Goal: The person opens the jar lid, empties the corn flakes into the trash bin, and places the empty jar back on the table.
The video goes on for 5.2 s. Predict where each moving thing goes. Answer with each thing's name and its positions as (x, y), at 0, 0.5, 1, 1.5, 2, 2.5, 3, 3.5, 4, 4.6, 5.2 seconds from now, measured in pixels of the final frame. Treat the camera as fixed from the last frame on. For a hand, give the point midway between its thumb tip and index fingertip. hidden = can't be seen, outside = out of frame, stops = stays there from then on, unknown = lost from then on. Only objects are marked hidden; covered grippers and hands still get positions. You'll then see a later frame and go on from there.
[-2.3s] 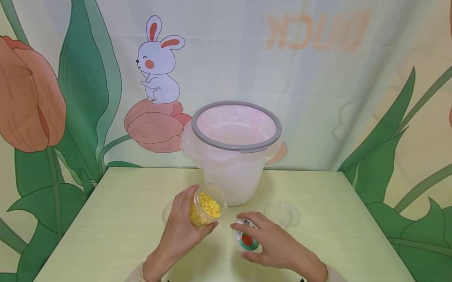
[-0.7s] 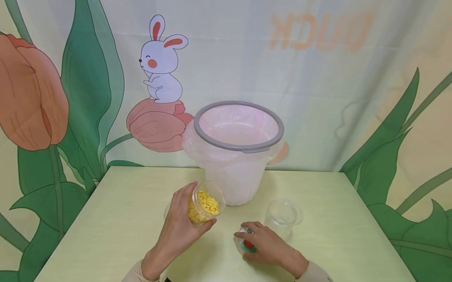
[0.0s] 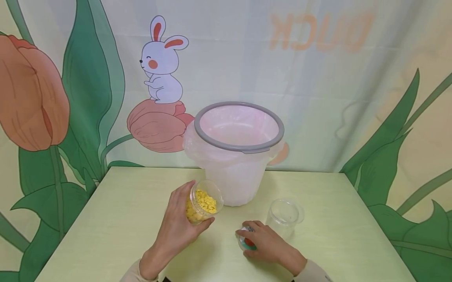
small clear plastic jar: (203, 202) (203, 202) (201, 201) (199, 197) (197, 190) (194, 179) (190, 166) (190, 153) (190, 142) (196, 125) (202, 114)
left hand: (203, 195) (202, 194) (201, 194) (199, 190) (196, 184) (194, 175) (191, 164) (190, 152) (190, 142) (195, 127) (199, 117)
right hand: (233, 231) (230, 224) (228, 220) (234, 210) (244, 194) (256, 169) (263, 144) (266, 127) (264, 117) (266, 114) (266, 119)

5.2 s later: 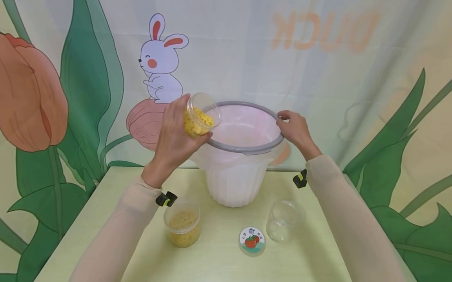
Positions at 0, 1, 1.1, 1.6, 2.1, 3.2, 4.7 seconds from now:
small clear plastic jar: (201, 115) (210, 104) (211, 103) (213, 101) (215, 101) (215, 102) (218, 105)
left hand: (199, 119) (206, 108) (207, 107) (210, 105) (212, 105) stops

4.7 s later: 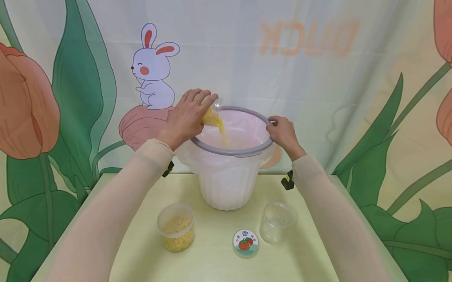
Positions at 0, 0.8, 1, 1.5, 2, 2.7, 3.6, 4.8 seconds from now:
small clear plastic jar: (209, 110) (210, 111) (211, 112) (211, 114) (212, 115) (213, 117) (215, 119) (218, 123)
left hand: (206, 111) (207, 112) (208, 113) (208, 114) (208, 114) (209, 117) (212, 117) (216, 118)

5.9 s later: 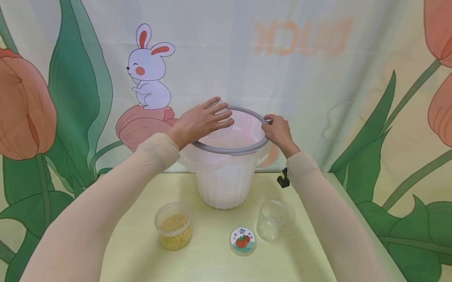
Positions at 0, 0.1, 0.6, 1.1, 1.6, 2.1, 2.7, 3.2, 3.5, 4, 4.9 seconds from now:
small clear plastic jar: (215, 125) (215, 125) (216, 112) (216, 125) (214, 115) (213, 105) (209, 104) (204, 107) (199, 116) (196, 134) (191, 154)
left hand: (216, 124) (216, 124) (215, 111) (215, 122) (211, 114) (207, 105) (203, 107) (199, 111) (196, 118) (193, 134) (190, 151)
right hand: (256, 123) (255, 123) (255, 123) (255, 123) (255, 123) (255, 123) (255, 123) (255, 123) (255, 123) (255, 120) (249, 115)

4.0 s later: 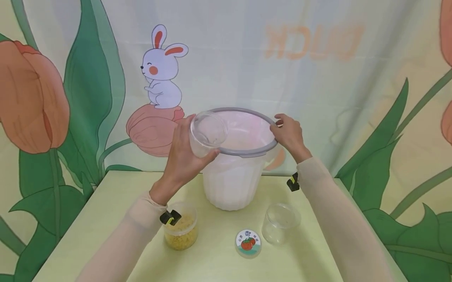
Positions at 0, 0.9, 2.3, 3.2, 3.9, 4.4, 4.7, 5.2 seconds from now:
small clear plastic jar: (208, 134) (203, 153) (214, 189) (219, 212) (225, 224) (226, 227) stops
left hand: (205, 134) (202, 151) (212, 184) (218, 202) (221, 215) (222, 219) stops

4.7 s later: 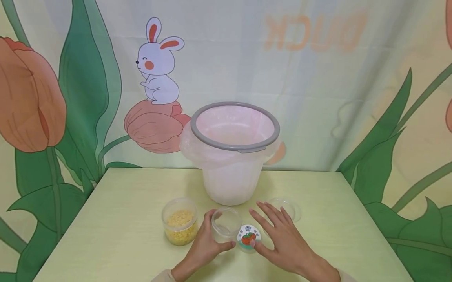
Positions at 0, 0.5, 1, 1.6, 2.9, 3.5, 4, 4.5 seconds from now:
left hand: (222, 216) (221, 217) (221, 216) (219, 211) (213, 215) (192, 211) (179, 212) (169, 214)
right hand: (243, 217) (242, 219) (241, 221) (240, 221) (235, 207) (220, 203) (204, 203) (186, 203)

